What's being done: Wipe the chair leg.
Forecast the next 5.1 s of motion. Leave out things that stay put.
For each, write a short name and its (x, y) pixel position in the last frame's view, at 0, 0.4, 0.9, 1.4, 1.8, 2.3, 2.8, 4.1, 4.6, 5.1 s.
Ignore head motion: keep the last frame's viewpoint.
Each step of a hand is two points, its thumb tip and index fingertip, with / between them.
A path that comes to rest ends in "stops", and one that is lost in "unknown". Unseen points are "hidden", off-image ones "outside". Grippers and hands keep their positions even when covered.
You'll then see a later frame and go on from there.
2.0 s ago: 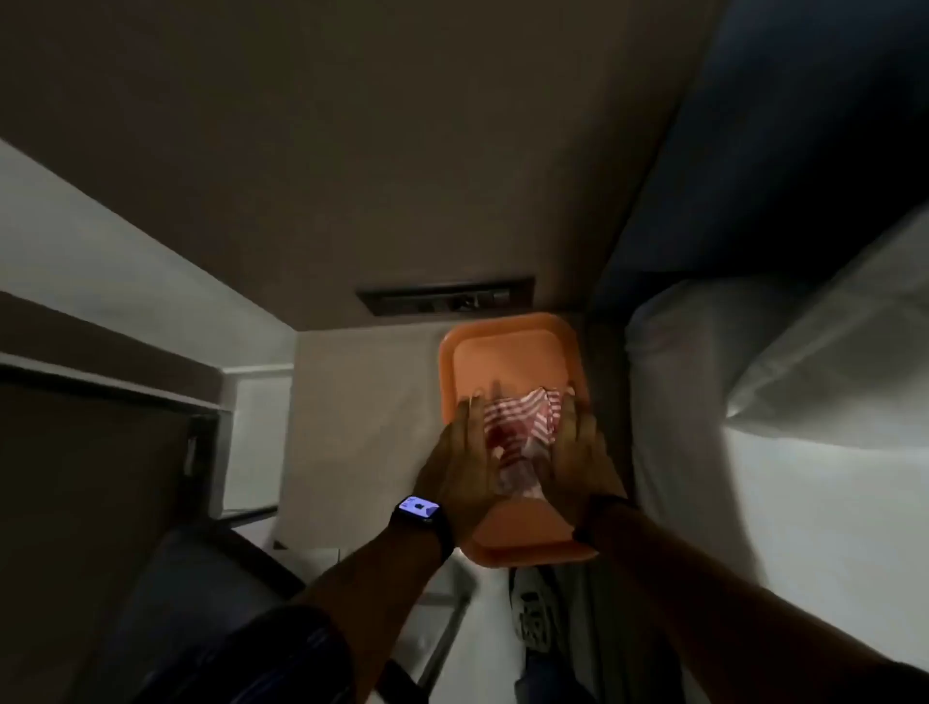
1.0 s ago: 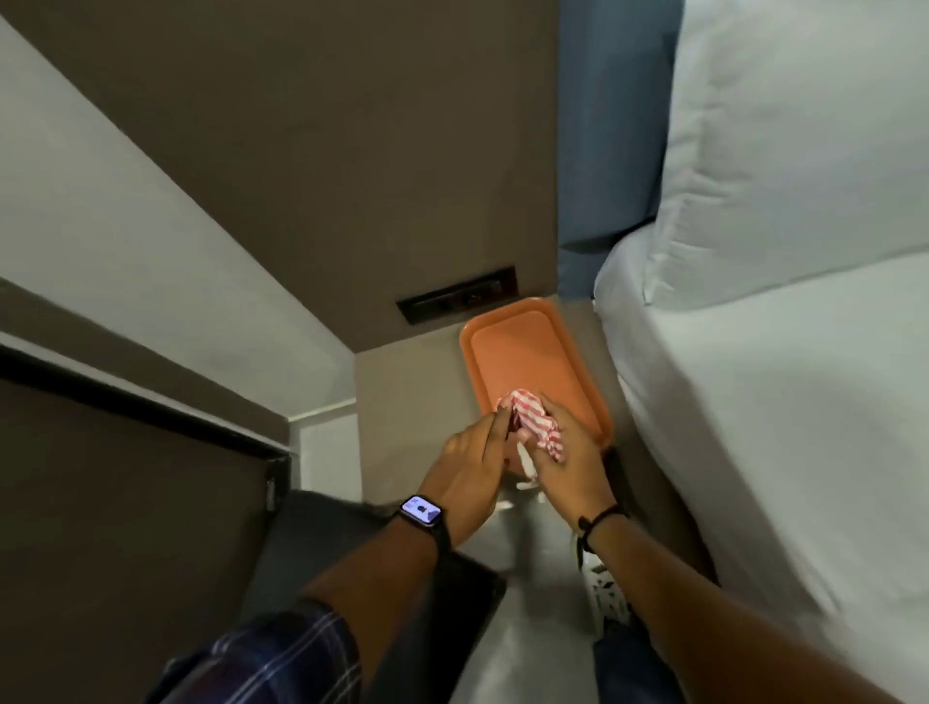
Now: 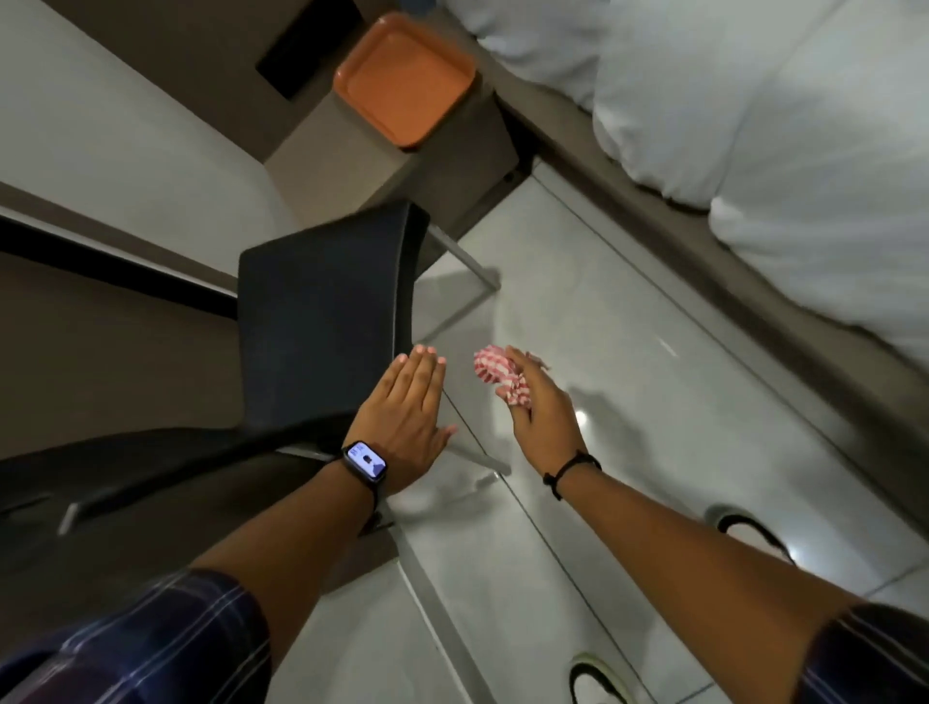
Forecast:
red and white checked rag: (502, 373) (522, 431) (472, 438) (469, 443) (487, 462) (476, 449) (487, 461) (498, 467) (486, 457) (478, 450)
left hand: (457, 423)/(436, 359) (435, 441)/(432, 398) (448, 443)/(442, 405) (451, 446)/(447, 405) (452, 446)/(452, 405) (456, 447)/(450, 407) (463, 443)/(453, 403) (449, 444)/(449, 406) (435, 446)/(436, 407) (438, 444)/(435, 404)
right hand: (518, 397)/(510, 349) (527, 448)/(531, 415) (452, 451)/(463, 419) (446, 438)/(444, 407) (481, 453)/(467, 437) (434, 444)/(439, 415) (464, 449)/(458, 434) (473, 454)/(472, 438) (467, 441)/(459, 420) (456, 438)/(449, 416)

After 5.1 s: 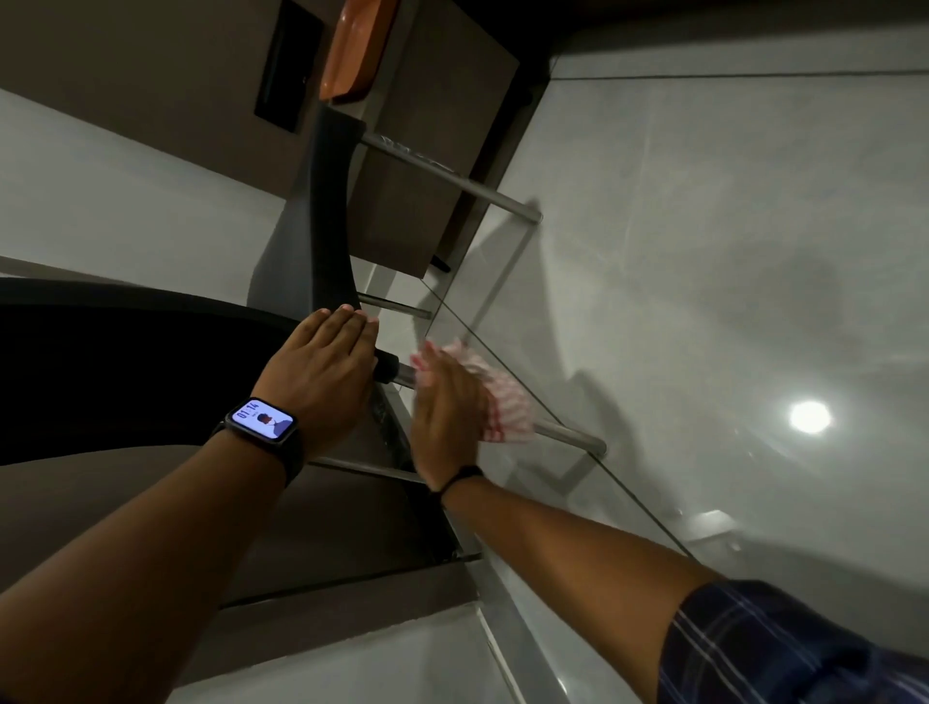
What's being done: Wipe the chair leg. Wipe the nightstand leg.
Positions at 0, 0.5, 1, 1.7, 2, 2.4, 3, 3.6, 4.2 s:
red and white checked rag: (482, 392) (589, 442) (460, 373) (491, 384) (501, 393) (569, 435) (486, 392) (494, 206) (385, 76)
left hand: (371, 369)/(371, 319) (365, 373)/(368, 323) (373, 375)/(374, 318) (367, 374)/(368, 318) (370, 374)/(372, 319) (364, 368)/(367, 318) (371, 370)/(374, 314) (351, 138)/(340, 85) (298, 73)/(286, 51)
right hand: (427, 370)/(426, 348) (565, 415)/(550, 420) (381, 361)/(387, 332) (445, 365)/(437, 351) (446, 382)/(444, 359) (544, 389)/(527, 413) (429, 357)/(420, 361) (536, 178)/(495, 184) (396, 46)/(394, 59)

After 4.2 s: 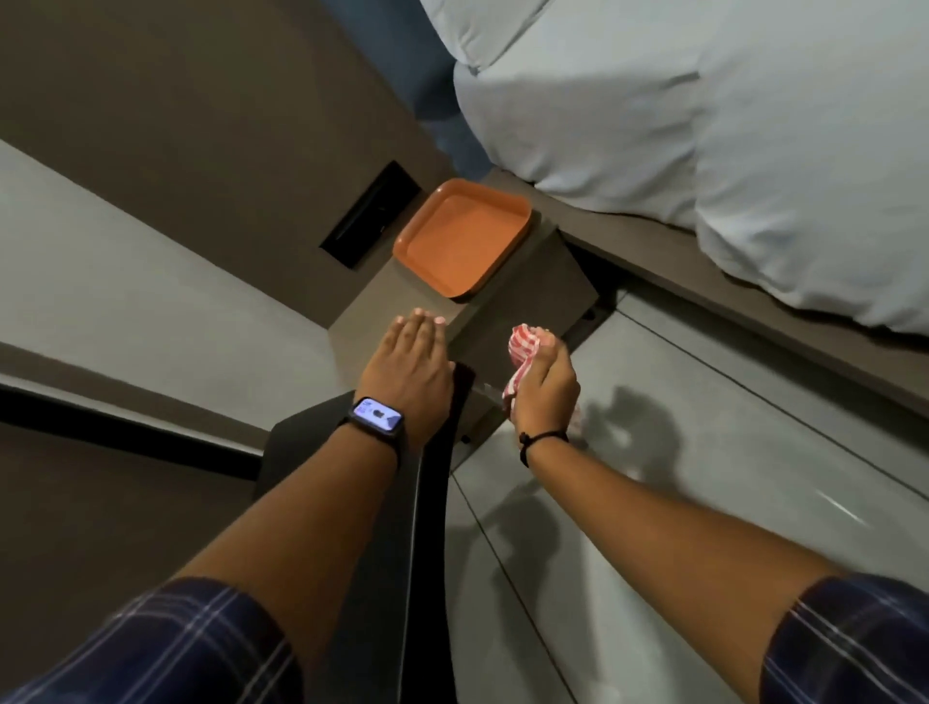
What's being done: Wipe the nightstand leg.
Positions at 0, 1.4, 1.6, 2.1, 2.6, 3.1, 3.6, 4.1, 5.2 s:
red and white checked rag: (523, 356) (528, 408) (508, 373) (547, 425) (520, 396) (559, 428) (479, 405) (513, 391) (529, 400)
left hand: (453, 361)/(438, 317) (460, 359)/(444, 342) stops
right hand: (548, 343)/(533, 338) (524, 377)/(503, 403) (485, 368)/(477, 352) (563, 410)/(548, 415) (482, 361)/(465, 354) (565, 409)/(545, 414) (474, 346)/(458, 374) (489, 363)/(470, 382) (502, 386)/(499, 365)

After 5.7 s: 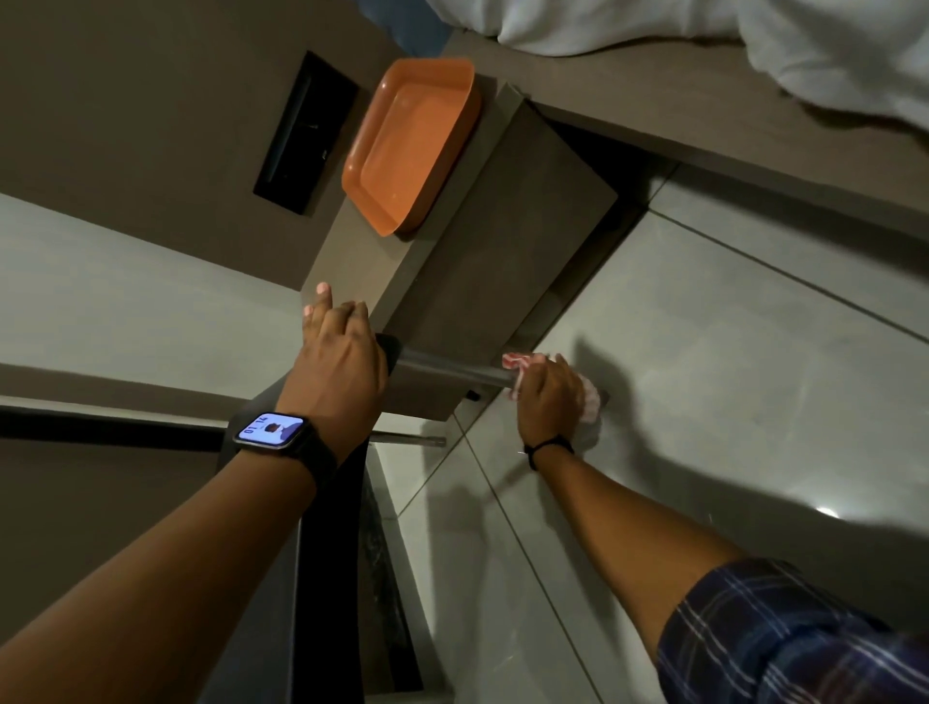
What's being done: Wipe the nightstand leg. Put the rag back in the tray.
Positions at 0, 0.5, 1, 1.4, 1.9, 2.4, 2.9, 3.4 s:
red and white checked rag: (549, 383) (484, 362) (541, 384) (498, 368) (511, 371) (473, 352) (512, 307) (210, 74)
left hand: (377, 339)/(361, 309) (384, 339)/(358, 303) (380, 347)/(362, 314) (381, 344)/(362, 312) (399, 342)/(364, 299) (395, 344)/(359, 296) (388, 275)/(382, 295) (190, 73)/(218, 93)
right hand: (544, 361)/(529, 372) (429, 329)/(414, 330) (535, 365)/(519, 371) (477, 344)/(462, 358) (492, 345)/(481, 367) (435, 343)/(429, 328) (560, 283)/(506, 298) outside/(224, 13)

